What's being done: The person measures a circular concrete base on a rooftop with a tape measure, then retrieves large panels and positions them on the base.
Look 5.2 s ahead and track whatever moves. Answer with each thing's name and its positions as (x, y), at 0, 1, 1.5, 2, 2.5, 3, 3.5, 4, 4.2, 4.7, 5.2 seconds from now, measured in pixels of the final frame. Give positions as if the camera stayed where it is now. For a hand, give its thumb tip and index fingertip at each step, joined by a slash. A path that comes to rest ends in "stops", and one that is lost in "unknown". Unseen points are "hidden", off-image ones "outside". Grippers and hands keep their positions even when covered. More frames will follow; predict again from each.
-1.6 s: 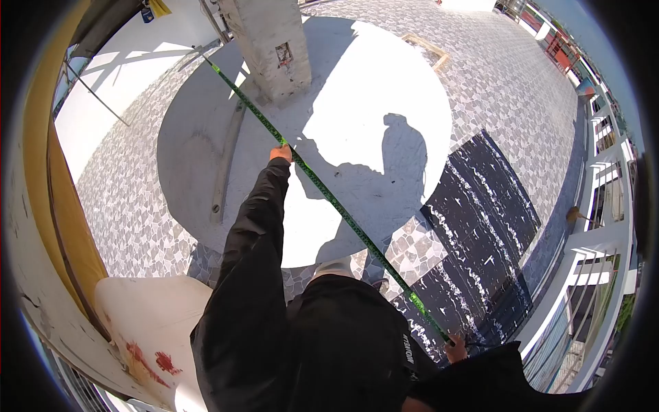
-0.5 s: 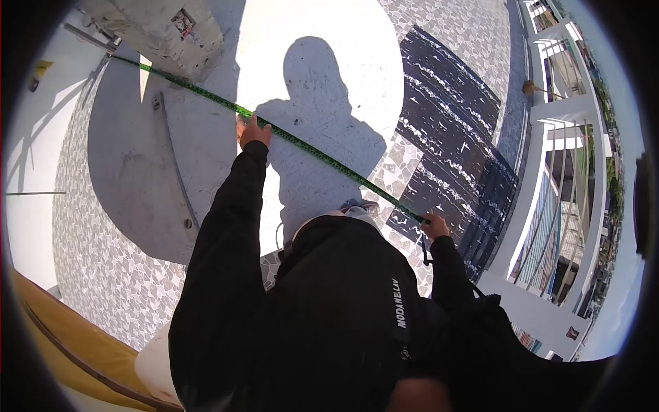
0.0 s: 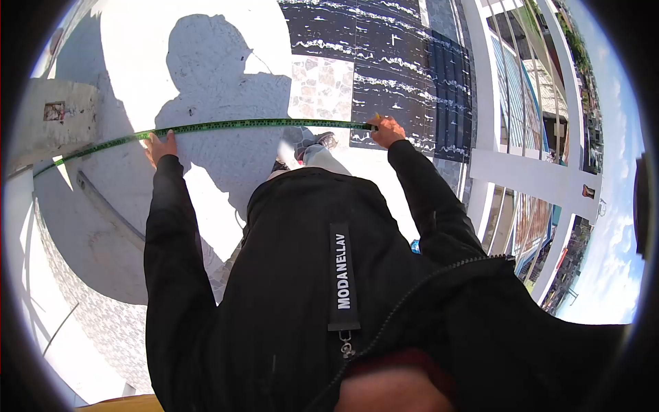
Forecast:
green tape measure: (374, 128) (373, 127) (370, 126) (360, 124) (359, 123) (360, 123) (358, 125) (352, 130) (363, 124) (350, 130) (347, 122)
right hand: (374, 133)/(370, 123) (374, 132)/(368, 122) (372, 133)/(366, 122) (363, 128)/(356, 122) (363, 127)/(356, 120) (364, 126)/(357, 119) (362, 126)/(356, 121) (360, 128)/(358, 121) (360, 128)/(359, 122) (360, 127)/(355, 124) (345, 132)/(342, 117)

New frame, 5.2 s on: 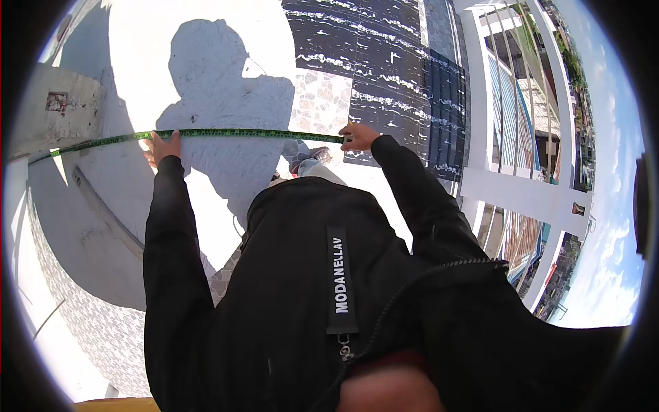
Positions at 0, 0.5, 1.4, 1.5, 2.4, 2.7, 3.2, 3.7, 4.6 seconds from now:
green tape measure: (346, 139) (306, 135) (303, 135) (304, 135) (306, 135) (305, 136) (305, 137) (307, 145) (309, 144)
silver spirit level: (106, 209) (106, 209) (106, 209) (106, 209) (102, 206) (128, 189) (213, 83) (214, 88) (202, 93)
left hand: (177, 131)/(152, 131) (178, 132)/(153, 131) (177, 131)/(153, 132) (178, 131)/(152, 132) (131, 238)/(118, 241) (152, 259)/(132, 248) (161, 109)/(170, 84) (182, 101)/(190, 79) (194, 101)/(199, 83)
right hand: (343, 149)/(341, 134) (305, 137)/(301, 131) (302, 135)/(298, 132) (301, 135)/(298, 132) (302, 134)/(300, 134) (304, 134)/(302, 134) (305, 135)/(304, 136) (309, 143)/(306, 145) (306, 143)/(304, 142)

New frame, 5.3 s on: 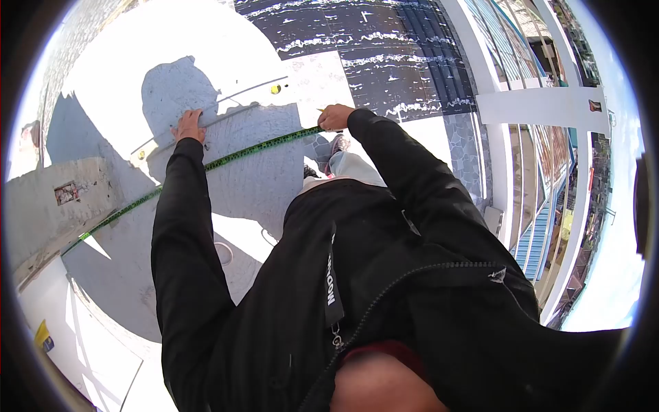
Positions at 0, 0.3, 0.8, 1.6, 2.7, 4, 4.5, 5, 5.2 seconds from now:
left hand: (200, 131)/(201, 111) (201, 131)/(201, 111) (199, 133)/(179, 121) (198, 169)/(175, 175) (198, 166)/(171, 176) stops
right hand: (324, 127)/(320, 128) (324, 128)/(321, 127) (323, 126)/(324, 128) (317, 125)/(321, 126) (312, 124)/(314, 124) (318, 124)/(316, 123) (314, 126)/(319, 123) (313, 121)/(320, 121) (312, 118)/(320, 119)

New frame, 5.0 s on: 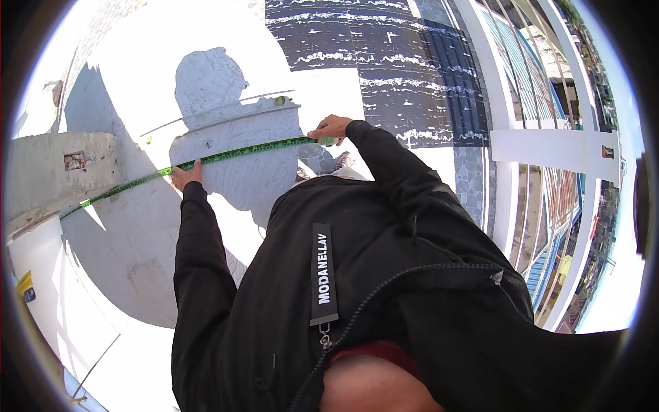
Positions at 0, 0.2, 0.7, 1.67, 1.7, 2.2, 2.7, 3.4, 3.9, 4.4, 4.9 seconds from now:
left hand: (199, 160)/(173, 168) (199, 160)/(171, 167) (197, 159)/(171, 168) (197, 161)/(172, 169) (197, 160)/(172, 169) (196, 162)/(171, 168) (194, 163)/(171, 172) (192, 165)/(169, 175) (189, 169)/(166, 177) (190, 168)/(166, 174) (194, 165)/(170, 168)
right hand: (309, 135)/(318, 137) (309, 133)/(319, 135) (311, 124)/(322, 129) (317, 129)/(321, 131) (317, 129)/(322, 131) (317, 129)/(322, 132) (315, 139)/(316, 135) (316, 136)/(316, 138) (318, 132)/(318, 135) (316, 151)/(316, 135) (316, 146)/(317, 131)

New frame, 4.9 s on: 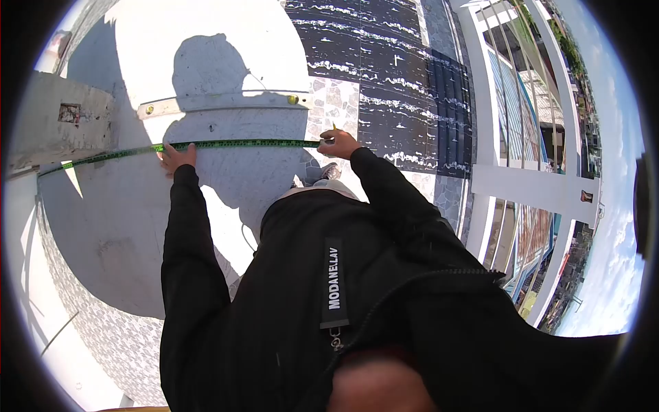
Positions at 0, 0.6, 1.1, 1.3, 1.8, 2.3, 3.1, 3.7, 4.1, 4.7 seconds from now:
green tape measure: (325, 143) (323, 151) (322, 142) (321, 143) (313, 144) (306, 143) (195, 157) (218, 145) stops
yellow pencil: (335, 128) (333, 136) (329, 127) (327, 126) (325, 127) (272, 133) (184, 150) hidden hidden hidden
right hand: (320, 151)/(323, 137) (319, 164)/(322, 142) (318, 143)/(321, 141) (316, 145)/(323, 141) (312, 144)/(324, 142) (303, 143)/(309, 136) (191, 171)/(182, 156) (210, 148)/(212, 136) (210, 146)/(210, 134) (204, 142)/(211, 137)

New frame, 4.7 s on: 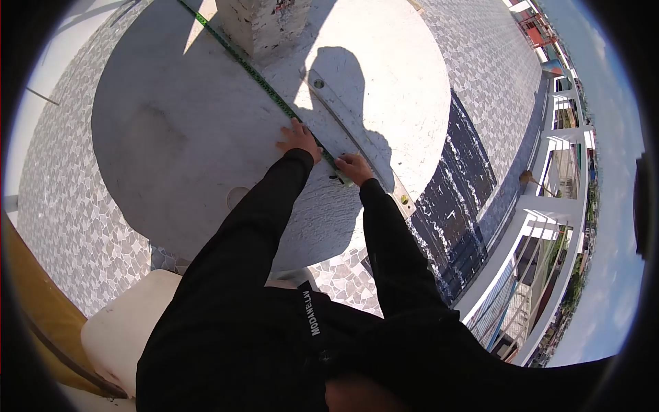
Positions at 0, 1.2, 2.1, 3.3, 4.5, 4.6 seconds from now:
yellow pencil: hidden hidden (380, 186) (374, 171) (368, 169) (368, 171)
right hand: (336, 162)/(339, 162) (338, 173)/(349, 161) (361, 184)/(366, 178) (342, 173)/(360, 163) stops

